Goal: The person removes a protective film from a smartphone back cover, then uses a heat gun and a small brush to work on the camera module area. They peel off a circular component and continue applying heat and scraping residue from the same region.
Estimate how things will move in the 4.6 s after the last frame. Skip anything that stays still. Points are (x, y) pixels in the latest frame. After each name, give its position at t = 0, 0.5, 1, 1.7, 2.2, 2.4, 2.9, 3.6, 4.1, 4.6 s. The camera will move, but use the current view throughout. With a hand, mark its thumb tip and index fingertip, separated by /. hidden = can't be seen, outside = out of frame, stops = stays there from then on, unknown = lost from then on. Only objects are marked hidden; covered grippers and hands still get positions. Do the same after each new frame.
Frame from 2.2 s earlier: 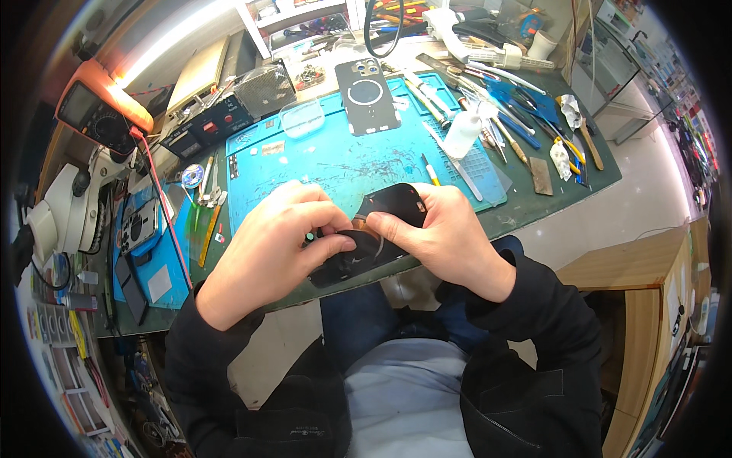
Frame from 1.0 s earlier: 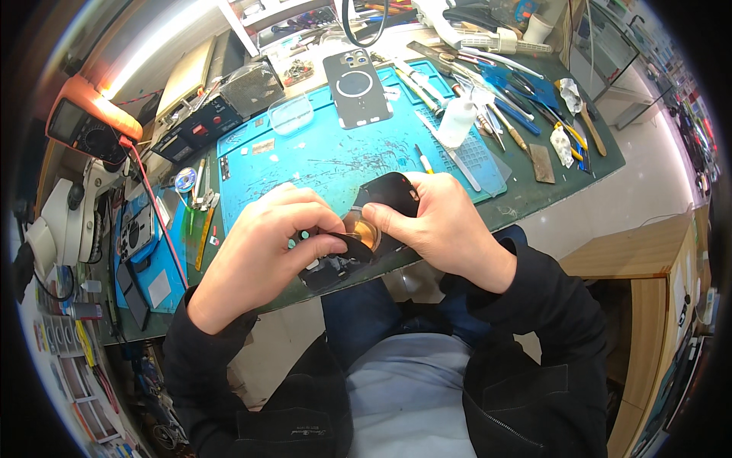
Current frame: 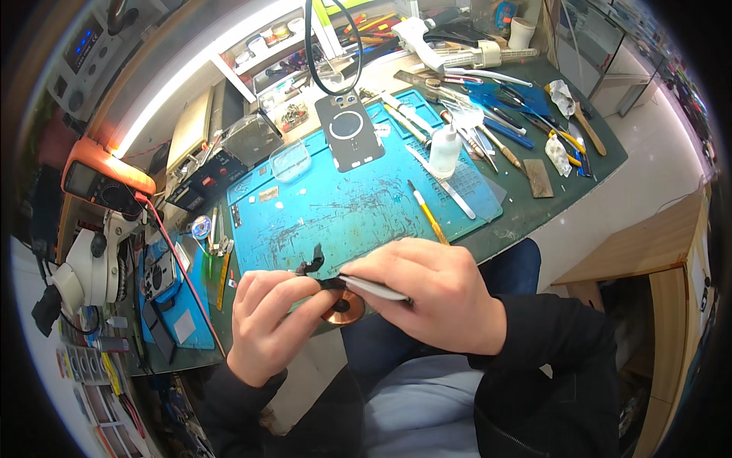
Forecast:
broken black phone back cover: (364, 286) (368, 265) (370, 262) (368, 262) (365, 245) (365, 241) (342, 264) (313, 272) (305, 273) (328, 264)
round copper charging coil: (343, 306) (343, 288) (361, 273) (362, 271) (357, 246) (359, 237) (338, 260) (310, 272) (300, 277) (327, 267)
left hand: (320, 311)/(329, 291) (323, 302)/(326, 291) (338, 298)/(336, 285) (339, 299)/(337, 284) (326, 254)/(337, 196) (315, 264)/(315, 199) (284, 246)/(279, 221) (296, 323)/(298, 311) (309, 324)/(274, 295) (341, 321)/(298, 271)
right hand: (358, 289)/(353, 269) (359, 276)/(357, 254) (369, 265)/(371, 255) (369, 261)/(373, 252) (375, 235)/(370, 210) (380, 237)/(383, 201) (399, 286)/(392, 265) (387, 268)/(362, 249) (437, 240)/(424, 214) (413, 260)/(389, 242)

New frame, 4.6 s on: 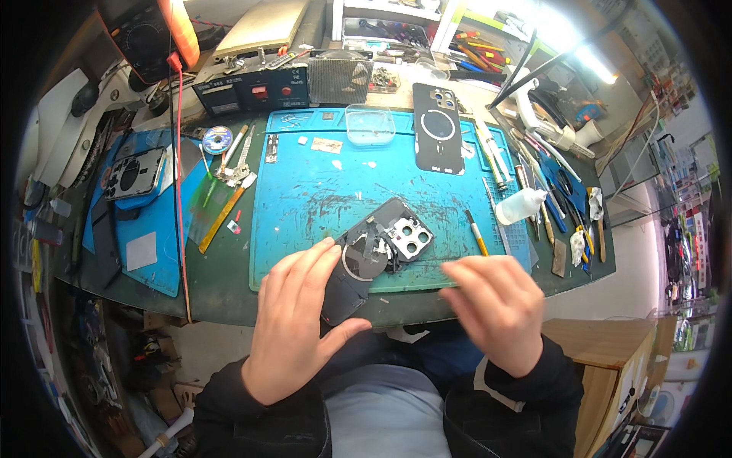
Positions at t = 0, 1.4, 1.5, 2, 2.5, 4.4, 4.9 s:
broken black phone back cover: (368, 254) (340, 232) (339, 232) (354, 219) (359, 219) (371, 229) (371, 229)
round copper charging coil: (365, 256) (342, 238) (341, 237) (348, 230) (352, 228) (363, 240) (364, 242)
left hand: (350, 317)/(336, 249) (306, 278)/(305, 239) (304, 274)/(305, 238) (316, 250)/(325, 235) (320, 251)/(335, 235) (340, 255)/(357, 235) (337, 250)/(353, 230)
right hand: (459, 286)/(453, 263) (371, 259)/(354, 238) (372, 257)/(355, 236) (373, 252)/(366, 236) (368, 255)/(371, 240) unknown

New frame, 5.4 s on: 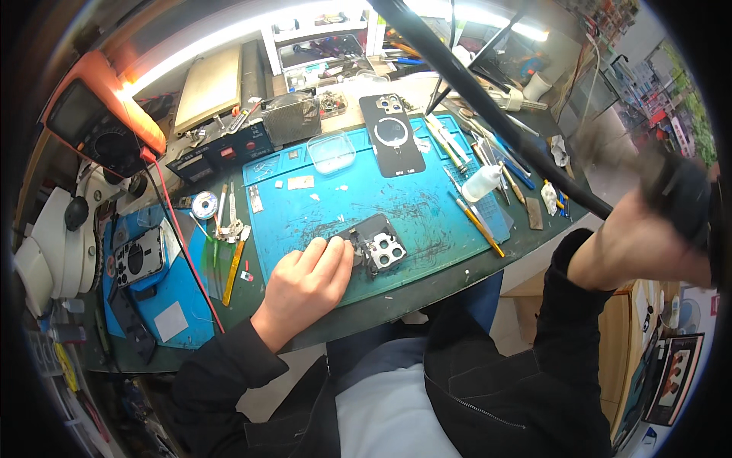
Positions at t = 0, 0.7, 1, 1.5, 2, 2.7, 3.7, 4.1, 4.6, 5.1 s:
black heat gun: (682, 195) (486, 189) (473, 179) (468, 177) (466, 175) (466, 178) (467, 179) (467, 178) (467, 175) (476, 170)
left hand: (334, 265)/(344, 246) (338, 266)/(342, 251) (336, 266)/(342, 252) (333, 269)/(342, 252) (335, 266)/(341, 254) (335, 265)/(341, 254) (335, 264)/(340, 253) (338, 264)/(340, 252) (339, 262)/(339, 251) (355, 288)/(337, 250)

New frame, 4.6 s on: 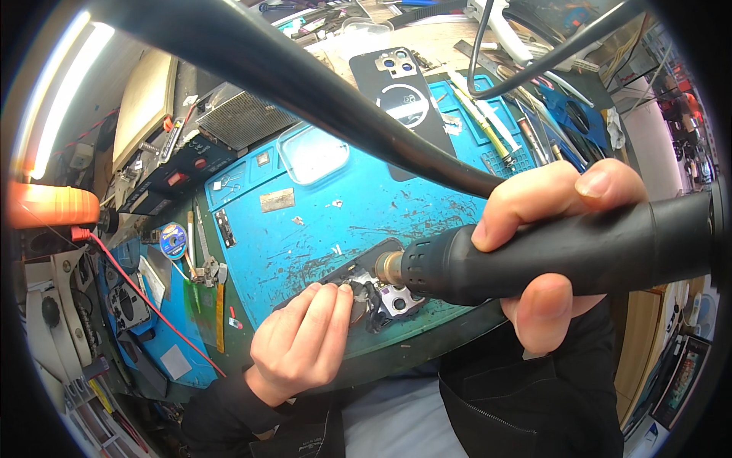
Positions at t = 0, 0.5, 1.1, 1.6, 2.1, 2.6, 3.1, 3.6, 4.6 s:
round copper charging coil: (358, 299) (350, 303) (354, 300) (357, 297) (352, 297) (348, 297) (344, 303) stops
black heat gun: (547, 253) (570, 262) (572, 258) (581, 188) (483, 164) (583, 194) (573, 190) (572, 189) (544, 183)
left hand: (341, 301)/(340, 288) (363, 333)/(336, 292) (333, 273)/(339, 266) (335, 275)/(338, 267) (321, 272)/(327, 262) (331, 276)/(334, 270) (332, 280)/(337, 274) (324, 291)/(337, 278) (330, 282)/(337, 272)
right hand: (511, 328)/(590, 160) (525, 335)/(603, 143) (520, 302)/(587, 144) (513, 223)/(537, 116) (426, 206)/(464, 111) (508, 239)/(535, 124) (499, 224)/(537, 102) (463, 255)/(521, 117) (463, 241)/(492, 125)

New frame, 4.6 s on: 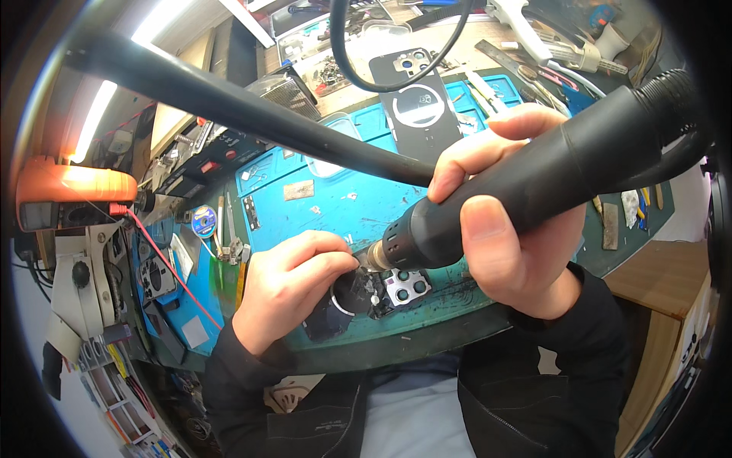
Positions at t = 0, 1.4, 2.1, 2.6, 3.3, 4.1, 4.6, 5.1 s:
round copper charging coil: (352, 291) (359, 276) (352, 274) (350, 271) (346, 273) (341, 269) (338, 267) (329, 269)
black heat gun: (532, 181) (518, 188) (507, 195) (512, 187) (509, 182) (481, 197) (467, 198) (475, 191)
left hand: (343, 269)/(349, 260) (338, 292)/(346, 280) (332, 286)/(336, 279) (332, 285)/(333, 278) (330, 278)/(327, 276) (325, 277)/(323, 276) (320, 278)/(318, 274) (315, 279)/(312, 276)
right hand: (442, 234)/(482, 123) (484, 200)/(494, 106) (530, 205)/(522, 90) (524, 183)/(521, 83) (503, 190)/(502, 100) (472, 198)/(474, 131) (460, 197)/(461, 142) (463, 176)/(466, 129)

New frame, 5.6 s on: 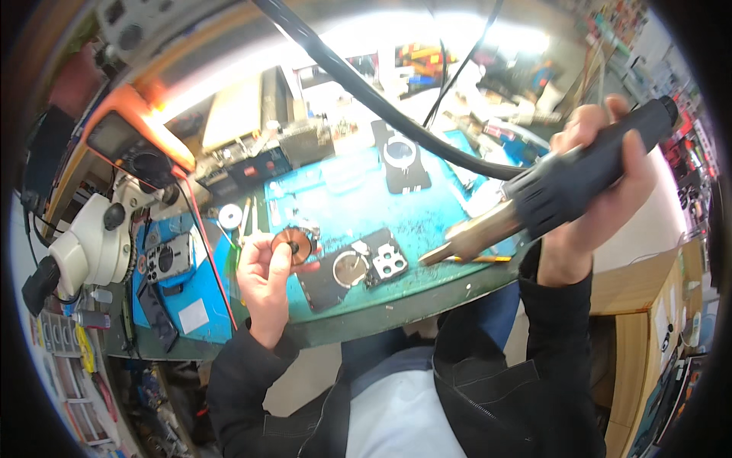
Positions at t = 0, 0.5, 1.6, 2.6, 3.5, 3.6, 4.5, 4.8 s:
broken black phone back cover: (350, 269) (350, 269) (350, 269) (371, 268) (545, 183) stops
round copper charging coil: (292, 246) (303, 246) (270, 215) (255, 209) (415, 253) (417, 251) (434, 249) (436, 250)
left hand: (280, 247)/(284, 241) (291, 244)/(293, 237) (255, 209)/(263, 202) (247, 210)/(254, 201) (405, 249)/(408, 244) (407, 250)/(408, 244) (420, 258)/(420, 245) (418, 256)/(422, 246)

